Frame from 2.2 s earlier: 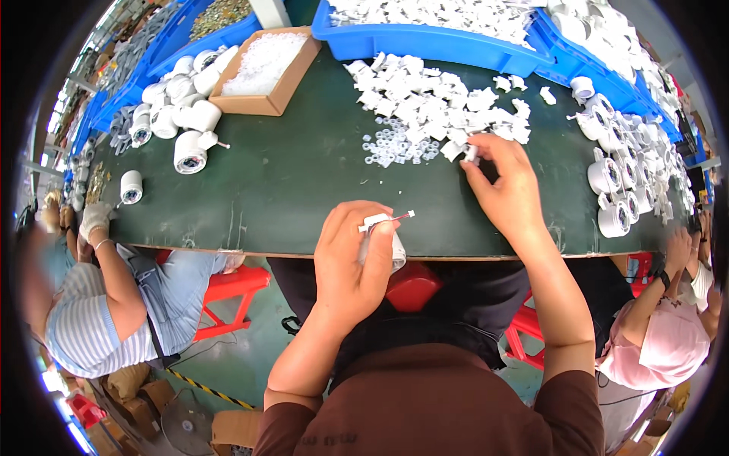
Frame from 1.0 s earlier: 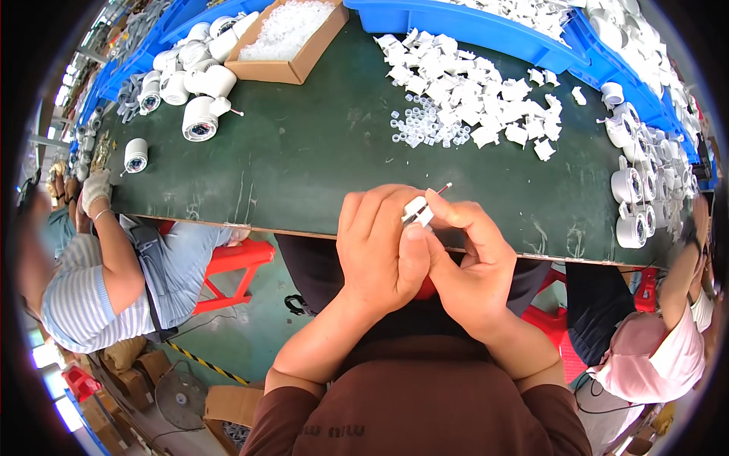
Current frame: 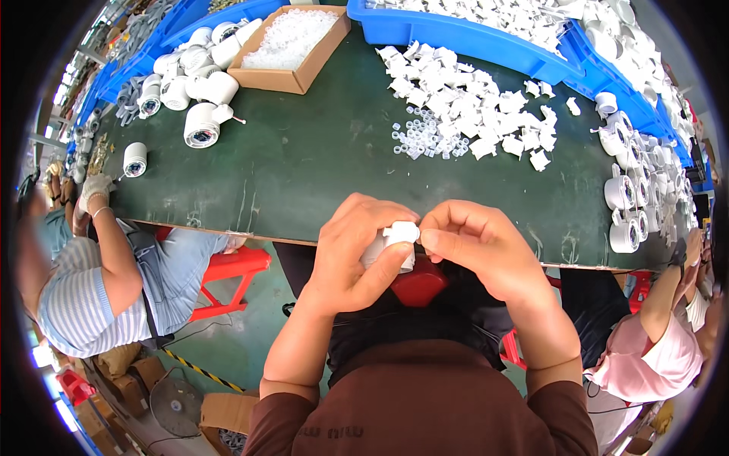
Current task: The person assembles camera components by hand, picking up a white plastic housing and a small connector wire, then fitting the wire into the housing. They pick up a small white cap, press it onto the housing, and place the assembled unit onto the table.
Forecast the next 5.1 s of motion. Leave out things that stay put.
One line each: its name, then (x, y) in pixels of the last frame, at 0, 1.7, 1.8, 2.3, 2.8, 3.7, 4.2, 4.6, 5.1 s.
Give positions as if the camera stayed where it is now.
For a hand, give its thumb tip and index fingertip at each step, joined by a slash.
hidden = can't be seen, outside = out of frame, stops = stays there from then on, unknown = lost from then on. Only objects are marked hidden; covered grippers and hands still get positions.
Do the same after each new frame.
white camera housing with wire: (387, 251) (407, 238) (406, 239) (331, 196) (170, 174) stops
white camera housing with wire: (623, 236) (623, 236) (623, 236) (623, 236) (608, 230) (426, 226) (425, 238) (417, 239) (431, 262)
small white plastic cap: (402, 233) (415, 225) (416, 224) hidden hidden hidden hidden hidden hidden
small white plastic cap: hidden hidden hidden hidden hidden hidden hidden (474, 145) (449, 202)
left hand: (403, 243)/(405, 218) (415, 231)/(412, 212) (414, 231)/(411, 213) (340, 204)/(338, 172) (373, 214)/(375, 174) (433, 226)/(433, 200) (432, 222)/(433, 210) (429, 226)/(428, 216) (436, 233)/(444, 229)
right hand: (428, 232)/(420, 235) (428, 217)/(423, 208) (431, 215)/(425, 208) (467, 231)/(467, 222) (593, 232)/(618, 212) (459, 227)/(459, 205) (453, 220)/(454, 214) (483, 157)/(475, 136) (456, 216)/(454, 185)

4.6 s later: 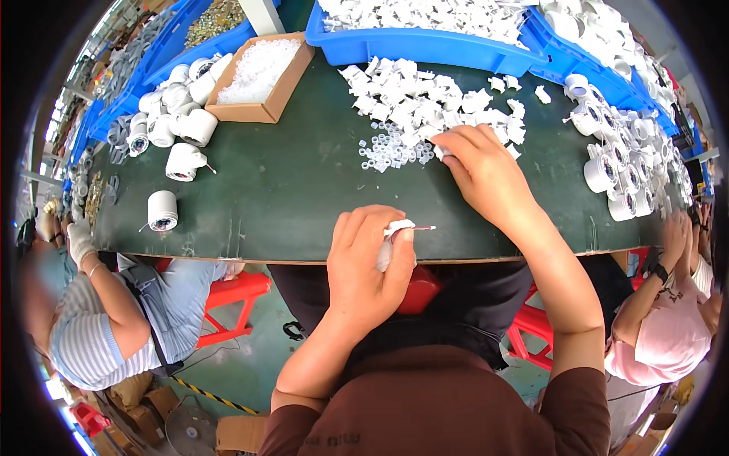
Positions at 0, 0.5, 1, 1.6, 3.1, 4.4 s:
white camera housing with wire: (390, 249) (403, 269) (388, 258) (384, 235) (356, 254) (369, 244)
small white plastic cap: (441, 150) (417, 210) (430, 214) (401, 225) (371, 230) (380, 231)
left hand: (401, 234)/(400, 225) (407, 241)/(416, 236) (393, 234)/(398, 226) (383, 231)/(387, 205) (364, 238)/(368, 219) (382, 238)/(377, 217)
right hand: (452, 161)/(441, 141) (426, 222)/(420, 192) (433, 230)/(418, 201) (399, 246)/(400, 214) (394, 234)/(388, 224) (387, 226)/(388, 222)

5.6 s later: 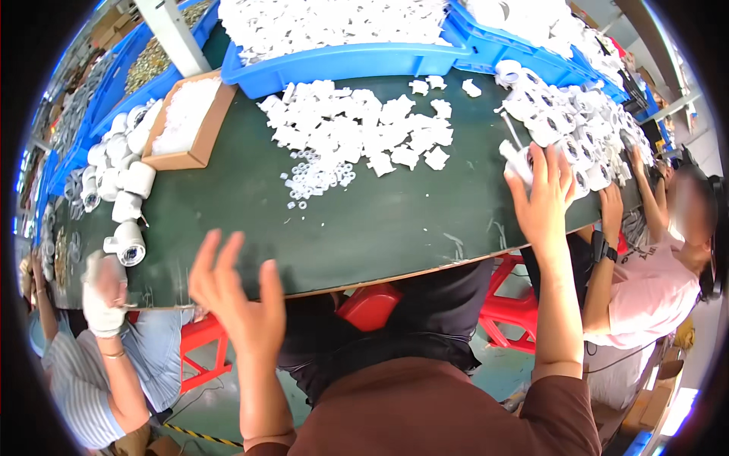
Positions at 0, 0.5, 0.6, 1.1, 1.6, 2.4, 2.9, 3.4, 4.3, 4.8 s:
white camera housing with wire: (523, 165) (310, 262) (303, 270) (313, 278) (294, 276) (295, 282) (293, 288) (271, 287) (260, 283) (266, 285)
small white plastic cap: hidden hidden hidden hidden hidden hidden hidden (364, 203) (301, 262) (296, 258)
left hand: (259, 268)/(235, 238) (341, 258)/(316, 220) (340, 264)/(318, 229) (355, 268)/(328, 237) (318, 262)/(316, 245) (314, 261)/(309, 252) (316, 261)/(314, 253) (286, 256)/(290, 248) (294, 281)/(298, 244) (293, 271)/(293, 245)
right hand: (513, 177)/(537, 147) (361, 291)/(346, 240) (362, 275)/(348, 231) (350, 264)/(344, 256) (347, 249)/(339, 243) outside (399, 164)/(399, 153) (377, 216)/(355, 190) (313, 276)/(294, 245) (312, 275)/(297, 245)

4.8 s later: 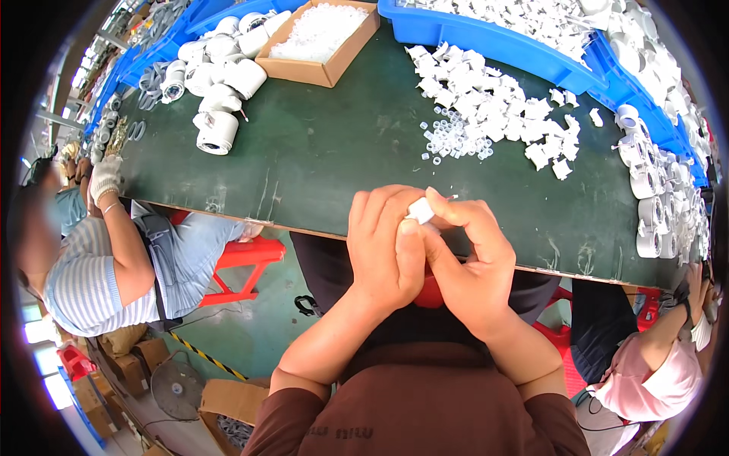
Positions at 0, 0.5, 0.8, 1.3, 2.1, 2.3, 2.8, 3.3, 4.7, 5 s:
white camera housing with wire: (417, 225) (394, 233) (405, 223) (417, 231) (423, 230) (396, 233) (249, 132) stops
white camera housing with wire: hidden hidden hidden hidden hidden hidden (648, 217) (517, 232) (440, 238) (439, 239)
small white plastic cap: (421, 210) (407, 210) (420, 201) (428, 215) (436, 212) (414, 219) hidden hidden hidden hidden
left hand: (418, 222)/(421, 196) (405, 220)/(404, 198) (414, 213)/(414, 191) (428, 224)/(427, 203) (424, 223)/(424, 208) (407, 230)/(406, 216) (274, 146)/(224, 119) (477, 251)/(471, 194) (451, 223)/(449, 212) (454, 225)/(452, 218)
right hand: (426, 233)/(430, 197) (434, 213)/(429, 208) (433, 157)/(426, 155) (448, 214)/(435, 203) (444, 205)/(435, 200) (438, 222)/(431, 214) (639, 219)/(659, 217) (497, 252)/(535, 206) (468, 225)/(462, 221) (498, 136)/(496, 120)

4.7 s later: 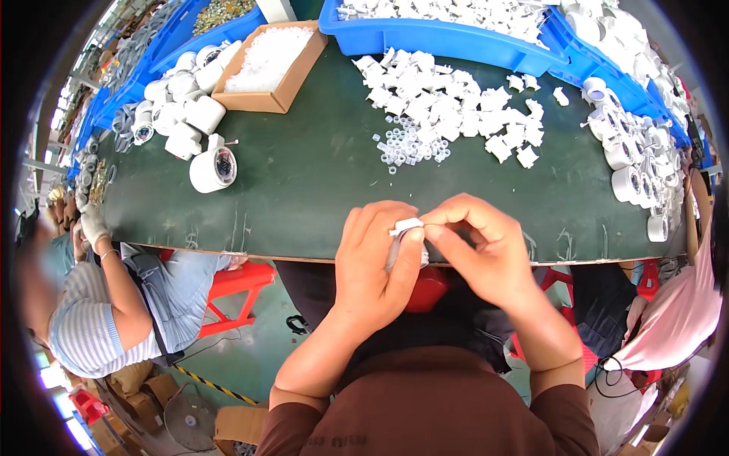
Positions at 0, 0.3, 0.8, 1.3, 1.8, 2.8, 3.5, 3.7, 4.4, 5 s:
white camera housing with wire: (406, 249) (405, 249) (393, 245) (395, 230) (395, 232) (392, 243) (400, 246) (400, 247) (394, 243) (225, 155)
small white plastic cap: hidden (454, 130) (478, 156) (413, 225) (409, 225) (403, 220) (409, 228) (409, 230) (406, 223) hidden
small clear plastic ring: hidden hidden hidden hidden hidden (395, 169) (419, 222) (414, 223) (409, 215) hidden
left hand: (413, 232)/(412, 221) (418, 233)/(416, 226) (399, 226)/(399, 220) (396, 228)/(396, 195) (392, 235)/(397, 201) (396, 236)/(394, 213) (408, 238)/(401, 215) (408, 239)/(401, 218) (405, 234)/(396, 218) (236, 152)/(222, 142)
right hand: (433, 231)/(426, 228) (458, 134)/(453, 119) (485, 166)/(476, 146) (418, 244)/(406, 201) (413, 246)/(406, 203) (417, 180)/(407, 171) (431, 233)/(422, 223) (427, 229)/(419, 221) (418, 217)/(410, 210) (471, 225)/(462, 227)

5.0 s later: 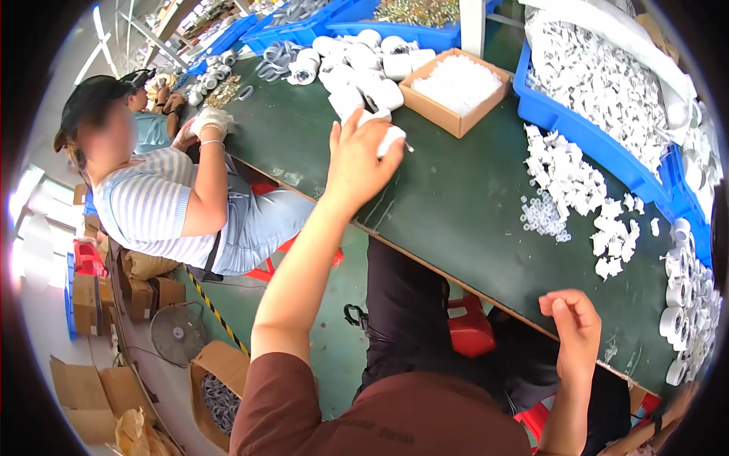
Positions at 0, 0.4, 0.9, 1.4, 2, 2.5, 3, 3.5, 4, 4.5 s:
white camera housing with wire: hidden hidden hidden (670, 320) (629, 320) (548, 288) (528, 288) (538, 302) (525, 306) (519, 301)
small white plastic cap: hidden hidden hidden hidden hidden (605, 268) (605, 268) (605, 268) (599, 273) (562, 292)
left hand: (401, 145)/(389, 129) (351, 88)/(334, 72) (361, 101)/(361, 77) (409, 146)/(407, 116) (488, 266)/(507, 246) (542, 304)/(552, 264) (523, 287)/(534, 271) (538, 293)/(539, 284) (528, 292)/(530, 286) (521, 287)/(525, 278)
right hand: (558, 299)/(550, 298) (585, 313)/(578, 310) (608, 343)/(604, 338) (675, 335)/(686, 334) (606, 327)/(642, 303) (524, 325)/(563, 281) (551, 299)/(555, 290) (543, 302)/(550, 294) (601, 284)/(606, 266) (551, 305)/(564, 274)

